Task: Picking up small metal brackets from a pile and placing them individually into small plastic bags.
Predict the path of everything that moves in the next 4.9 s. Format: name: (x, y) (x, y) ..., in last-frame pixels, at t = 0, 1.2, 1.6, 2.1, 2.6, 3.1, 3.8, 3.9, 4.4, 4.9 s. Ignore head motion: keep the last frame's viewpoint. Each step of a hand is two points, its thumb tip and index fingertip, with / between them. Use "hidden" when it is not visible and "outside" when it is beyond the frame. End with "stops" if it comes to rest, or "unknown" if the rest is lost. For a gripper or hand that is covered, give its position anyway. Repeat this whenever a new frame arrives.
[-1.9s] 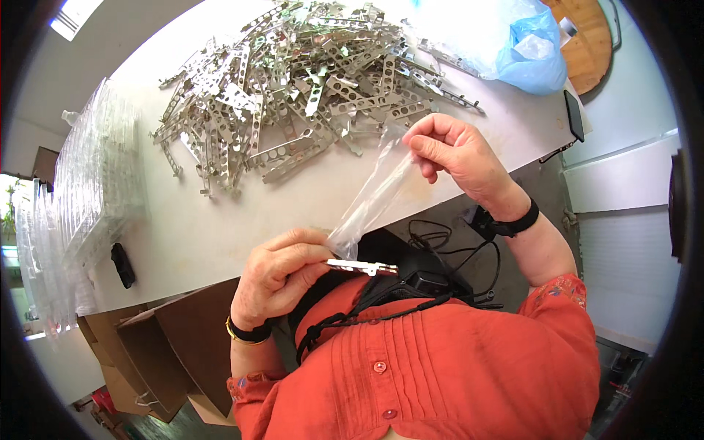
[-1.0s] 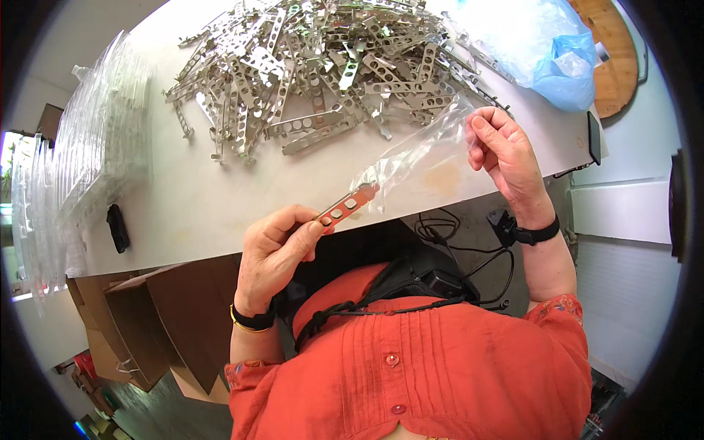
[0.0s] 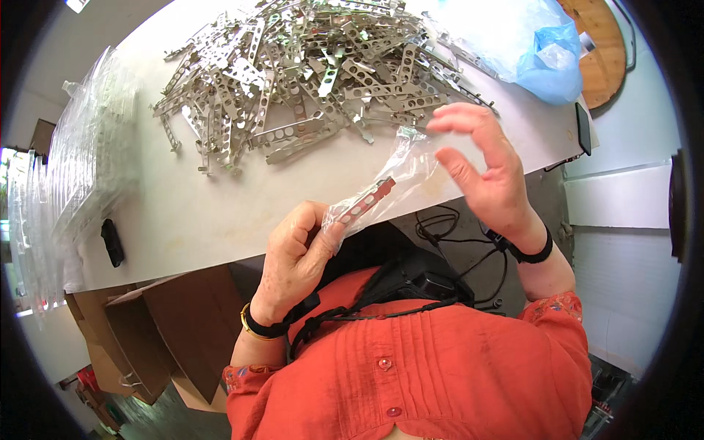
perforated metal bracket: (362, 203) (382, 200) (371, 198) (376, 201) (384, 212) (387, 195) (383, 201) (382, 207) (384, 208) (394, 180)
small clear plastic bag: (382, 185) (375, 199) (361, 212) (369, 215) (375, 222) (375, 200) (370, 206) (370, 211) (372, 216) (364, 192)
left hand: (340, 224)/(339, 227) (359, 238)/(351, 208) (352, 229)/(348, 216) (356, 231)/(351, 219) (364, 235)/(359, 226) (327, 216)/(333, 199) (326, 215)/(335, 210) (322, 214)/(334, 209) (340, 216)/(348, 217) (278, 206)/(291, 191)
right hand: (439, 156)/(439, 128) (370, 273)/(370, 265) (390, 236)/(388, 225) (403, 210)/(397, 194) (406, 204)/(402, 197) (422, 178)/(419, 175) (417, 179)/(410, 179) (417, 185)/(410, 184) (418, 188)/(411, 189) (429, 167)/(424, 167)

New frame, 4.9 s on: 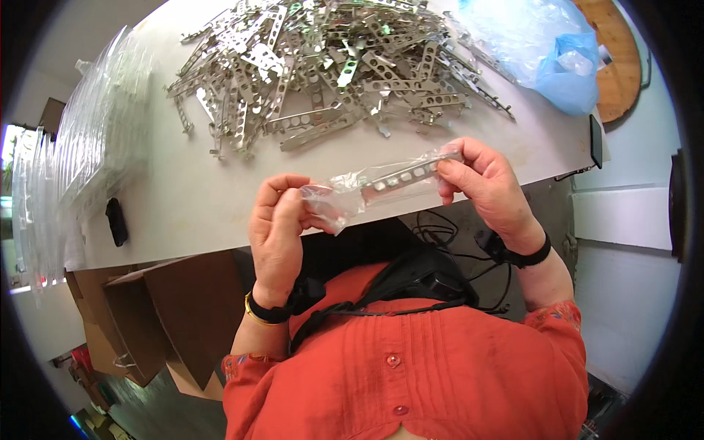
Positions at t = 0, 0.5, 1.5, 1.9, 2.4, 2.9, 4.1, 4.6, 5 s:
perforated metal bracket: (407, 175) (400, 182) (394, 190) (401, 201) (392, 193) (64, 158) stops
small clear plastic bag: (377, 185) (378, 189) (390, 188) (397, 199) (388, 193) (64, 161) stops
left hand: (289, 193)/(303, 179) (316, 198)/(318, 195) (351, 219)/(345, 183) (356, 228)/(350, 215) (343, 223)/(344, 212) (72, 203)/(80, 192) (62, 186)/(63, 192) (61, 190)/(58, 184) (65, 190)/(65, 189)
right hand: (444, 164)/(438, 164) (441, 169)/(435, 170) (434, 183)/(438, 183) (438, 190)/(442, 186) (430, 180)/(430, 174) (475, 146)/(471, 150) (492, 141)/(491, 147) stops

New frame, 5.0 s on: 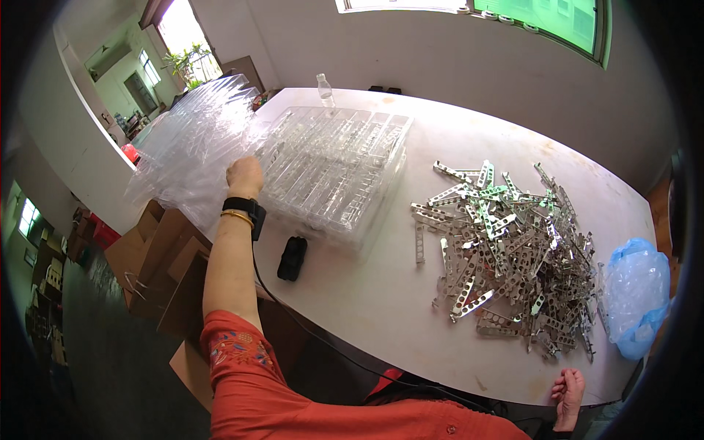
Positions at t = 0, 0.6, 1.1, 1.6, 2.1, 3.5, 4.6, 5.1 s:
left hand: (251, 172)/(250, 171) (284, 157)/(277, 152) (246, 174)/(243, 174) (248, 175)/(246, 174) (303, 199)/(294, 189) (348, 233)/(337, 224) (355, 231)/(343, 222) (356, 252)/(344, 229)

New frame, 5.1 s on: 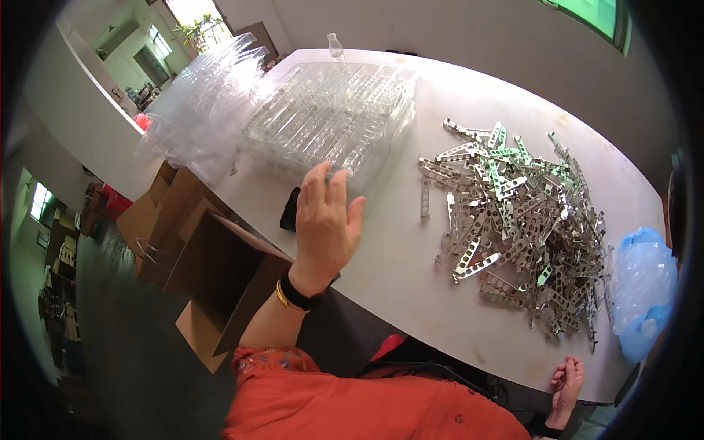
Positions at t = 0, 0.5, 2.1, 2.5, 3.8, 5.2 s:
left hand: (358, 199)/(346, 173) (400, 269)/(396, 258) (408, 280)/(401, 282) (408, 280)/(400, 282) (395, 275)/(388, 282) (393, 271)/(386, 277)

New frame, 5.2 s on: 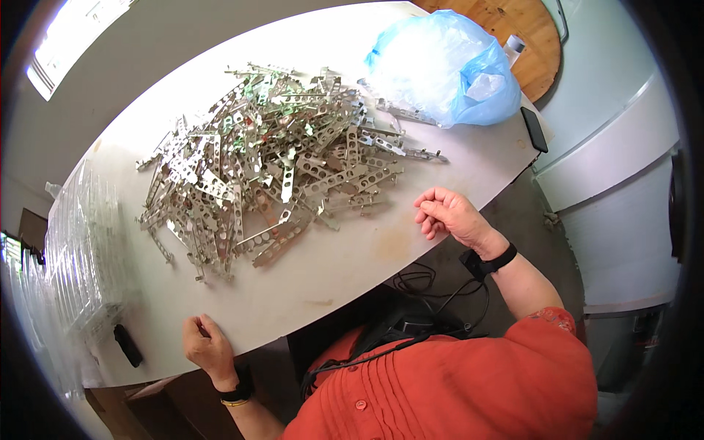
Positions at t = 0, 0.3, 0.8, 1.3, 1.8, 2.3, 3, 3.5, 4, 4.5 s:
perforated metal bracket: (376, 177) (376, 177) (376, 177) (376, 177) (376, 177) (376, 190) (356, 239) (339, 271) stops
left hand: (201, 317)/(204, 326) (200, 317)/(203, 325) (201, 317)/(203, 325) (202, 317)/(204, 326) (202, 317)/(204, 326) (202, 317)/(204, 324) (272, 307)/(263, 295) (310, 291)/(308, 282) stops
right hand: (425, 202)/(418, 206) (423, 208)/(415, 210) (435, 194)/(428, 195) (436, 143)/(429, 137) (394, 180)/(386, 168) (397, 192)/(391, 180) (384, 235)/(373, 221) (365, 270)/(351, 256) (368, 268)/(352, 254) (369, 265)/(355, 252)

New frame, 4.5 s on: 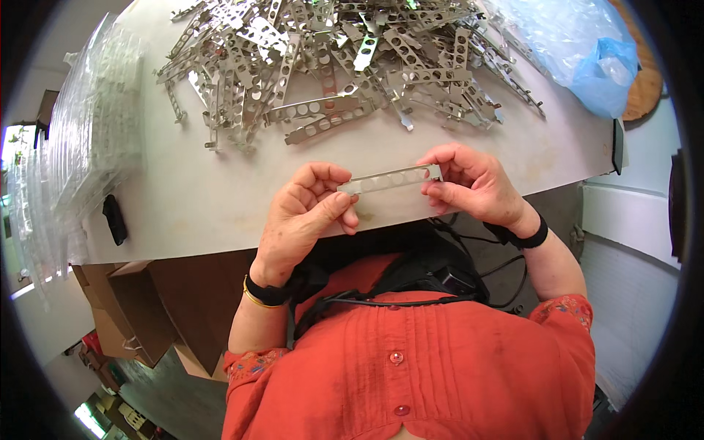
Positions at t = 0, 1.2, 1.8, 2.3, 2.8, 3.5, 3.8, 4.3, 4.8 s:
left hand: (347, 193)/(346, 176) (341, 185)/(348, 186) (334, 183)/(342, 186) stops
right hand: (433, 190)/(422, 167) (442, 184)/(432, 177) (439, 179)/(432, 180) (440, 177)/(432, 165) (434, 186)/(424, 166) (435, 191)/(425, 167) (435, 192)/(427, 169) unknown

